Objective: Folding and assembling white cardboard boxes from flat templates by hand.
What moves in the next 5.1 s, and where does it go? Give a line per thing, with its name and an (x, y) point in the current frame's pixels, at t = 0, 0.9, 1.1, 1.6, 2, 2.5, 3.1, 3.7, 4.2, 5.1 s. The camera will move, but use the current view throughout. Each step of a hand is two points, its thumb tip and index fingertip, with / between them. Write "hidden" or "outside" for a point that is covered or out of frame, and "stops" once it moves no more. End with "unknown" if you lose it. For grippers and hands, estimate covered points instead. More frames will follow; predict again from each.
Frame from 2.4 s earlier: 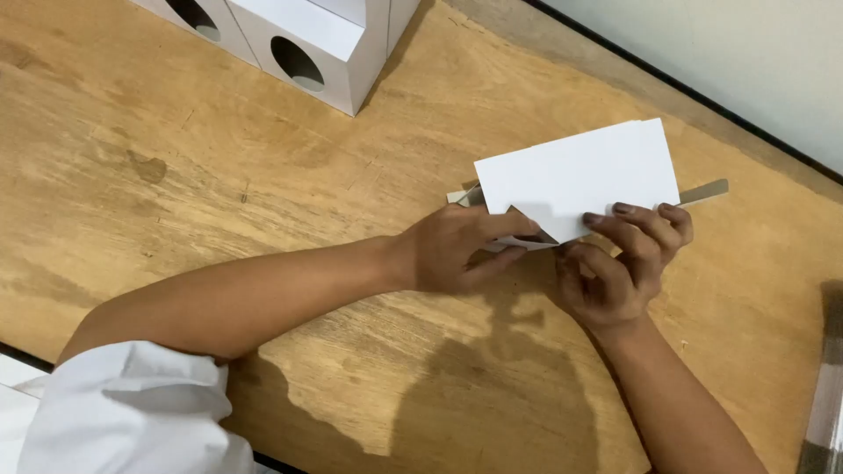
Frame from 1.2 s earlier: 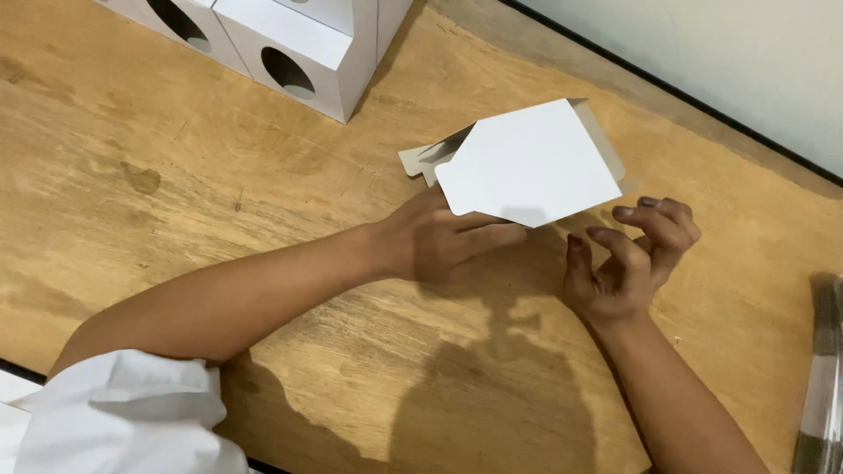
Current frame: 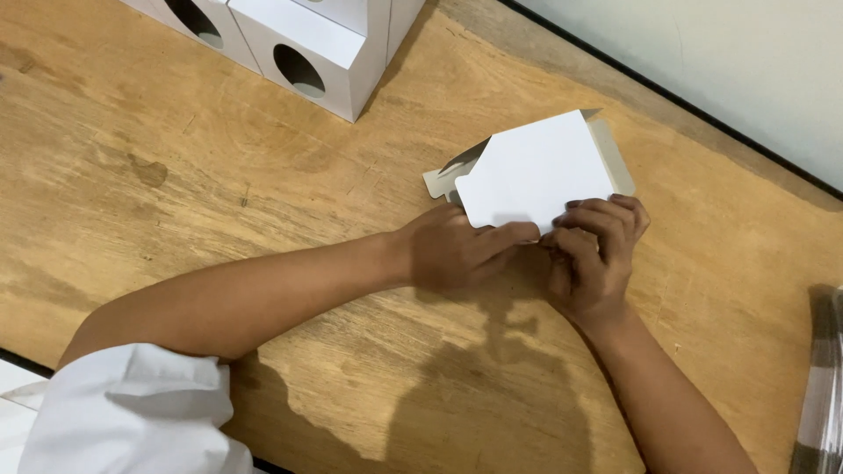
white cardboard box with oval window: (537, 174) (535, 172) (536, 176) (533, 173) (531, 171) (539, 164) (582, 174) (579, 159) (577, 157) (582, 178)
left hand: (507, 244)/(547, 222) (515, 243)/(537, 233) (518, 244)/(545, 234) (518, 240)/(543, 231) (514, 240)/(536, 229) (513, 220)/(512, 152) (511, 264)/(526, 259) (510, 254)/(523, 211) (517, 240)/(539, 208) (520, 258)/(550, 236)
right hand: (560, 221)/(547, 239) (580, 213)/(568, 230) (580, 211)/(568, 231) (579, 215)/(568, 229) (578, 210)/(575, 223) (575, 213)/(582, 217) (612, 228)/(658, 215) (605, 197)/(613, 194) (599, 197)/(608, 190) (586, 215)/(569, 233)

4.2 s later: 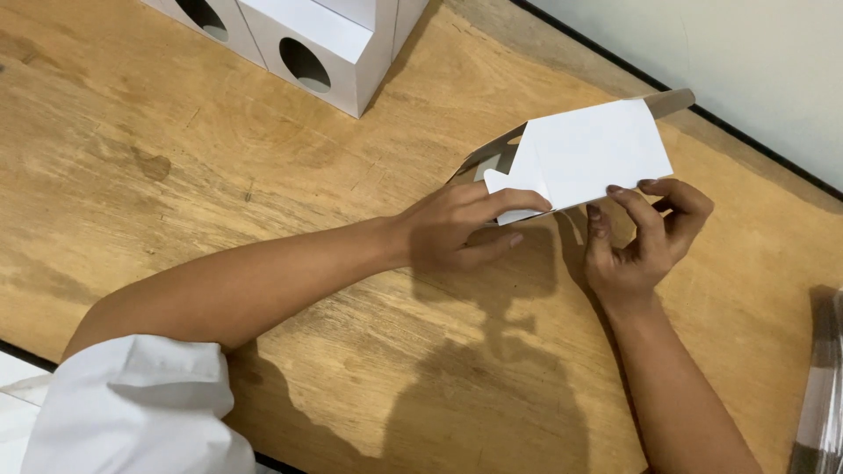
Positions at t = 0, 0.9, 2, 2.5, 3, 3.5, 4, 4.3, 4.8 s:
white cardboard box with oval window: (582, 155) (587, 177) (568, 185) (571, 176) stops
left hand: (521, 239)/(543, 206) (523, 257)/(554, 235) (526, 254)/(546, 246) (523, 246)/(540, 238) (526, 251)/(540, 235) (524, 244)/(540, 229) (523, 243)/(534, 229) (528, 247)/(535, 232) (525, 246)/(521, 228)
right hand: (604, 196)/(613, 190) (590, 214)/(572, 232) (569, 222)/(551, 249) (590, 210)/(565, 228) (595, 224)/(567, 230) (573, 208)/(557, 232) (564, 215)/(550, 237) (557, 221)/(550, 236) (545, 231)/(549, 231)

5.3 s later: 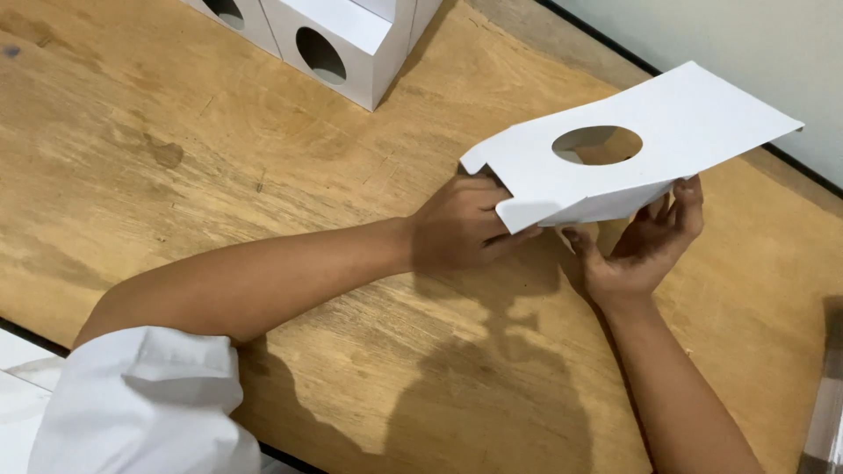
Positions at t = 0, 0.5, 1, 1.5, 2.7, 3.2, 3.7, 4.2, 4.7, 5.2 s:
white cardboard box with oval window: (609, 161) (599, 156) (602, 155) (584, 148) (580, 174) (580, 168) (589, 168) (580, 117) (603, 153) (602, 153)
left hand: (537, 231)/(527, 220) (530, 225)/(545, 209) (520, 219)/(551, 233) (509, 229)/(552, 237) (553, 251)/(506, 258) (553, 252)/(501, 255) (523, 242)/(524, 245) (513, 176)/(525, 170) (542, 300)/(584, 278) (546, 290)/(592, 265)
right hand: (570, 226)/(683, 185) (567, 218)/(666, 192) (589, 208)/(641, 195) (596, 194)/(594, 194) (589, 214)/(565, 238) (599, 210)/(579, 224) (596, 203)/(595, 217) (633, 198)/(721, 180) (548, 237)/(646, 181) (561, 218)/(651, 184)

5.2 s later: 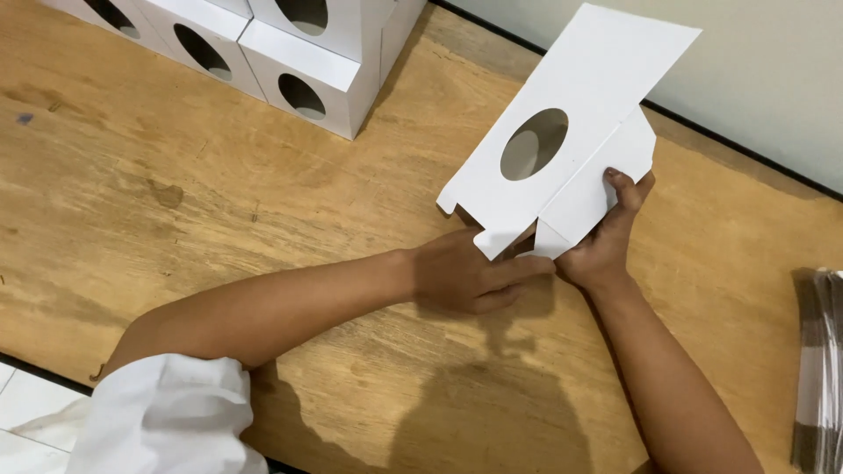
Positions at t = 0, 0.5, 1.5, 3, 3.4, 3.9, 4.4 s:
white cardboard box with oval window: (560, 158) (561, 155) (578, 165) outside outside outside outside
left hand: (524, 286)/(561, 259) (519, 296)/(564, 269) (520, 230)/(521, 188) (729, 45)/outside (695, 109)/outside (703, 48)/outside (711, 97)/(733, 13)
right hand: (534, 221)/(608, 181) (552, 241)/(618, 156) (569, 224)/(616, 179) (667, 89)/outside (721, 137)/outside (712, 65)/(699, 20) (662, 120)/(672, 40)

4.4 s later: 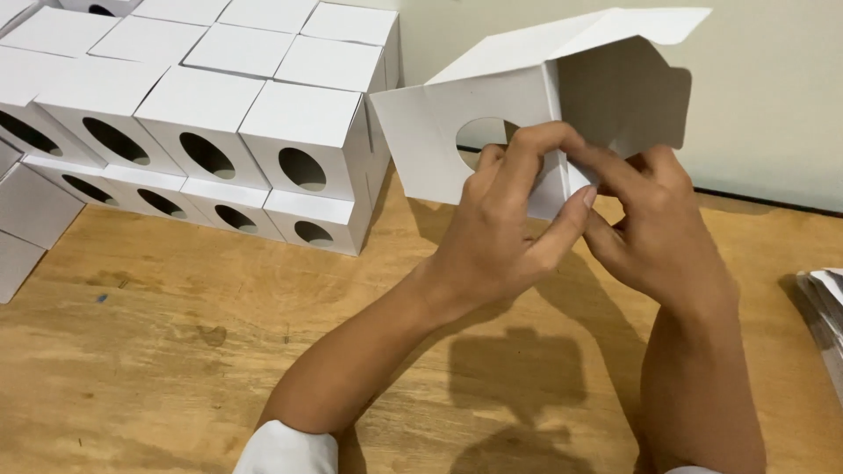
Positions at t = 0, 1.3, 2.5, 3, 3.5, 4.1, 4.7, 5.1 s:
white cardboard box with oval window: (547, 108) (545, 138) (518, 159) (577, 137) (558, 128) (558, 123) (563, 135) (564, 153)
left hand: (588, 193)/(575, 148) (570, 176)/(564, 153) (557, 187)/(563, 162) (557, 153)/(557, 104) (549, 140)/(554, 84) (581, 181)/(595, 125) (559, 154)/(578, 103) (548, 149)/(566, 104)
right hand: (584, 199)/(568, 148) (605, 175)/(593, 115) (570, 199)/(561, 187) (599, 172)/(640, 103) (623, 165)/(626, 160) (608, 157)/(636, 141) (602, 155)/(635, 126) (621, 143)/(609, 134)

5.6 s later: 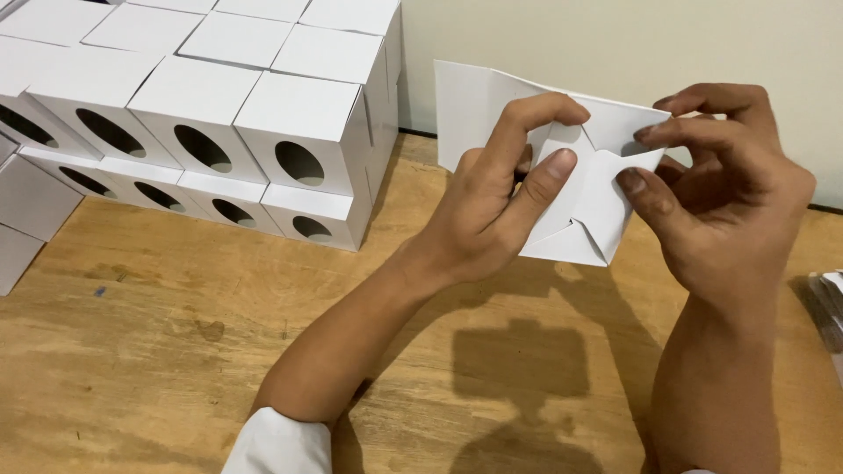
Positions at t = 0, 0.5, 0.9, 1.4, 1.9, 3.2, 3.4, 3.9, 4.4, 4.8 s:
white cardboard box with oval window: (573, 165) (582, 173) (572, 176) (575, 187) (575, 185) (541, 103) (540, 107) (542, 103) (531, 109) (536, 121)
left hand: (564, 159)/(578, 118) (583, 176)/(587, 123) (595, 195)/(598, 145) (585, 188)/(591, 133) (585, 194)/(595, 139) (571, 187)/(571, 100) (572, 195)/(583, 113) (572, 192)/(586, 106) (556, 196)/(584, 101) (556, 206)/(584, 101)
right hand: (620, 170)/(649, 136) (621, 177)/(657, 143) (603, 180)/(627, 168) (627, 202)/(646, 169) (606, 189)/(642, 172) (618, 201)/(607, 205) (606, 201)/(617, 218) (603, 189)/(605, 199) (598, 176)/(606, 196) (602, 172)/(610, 191)

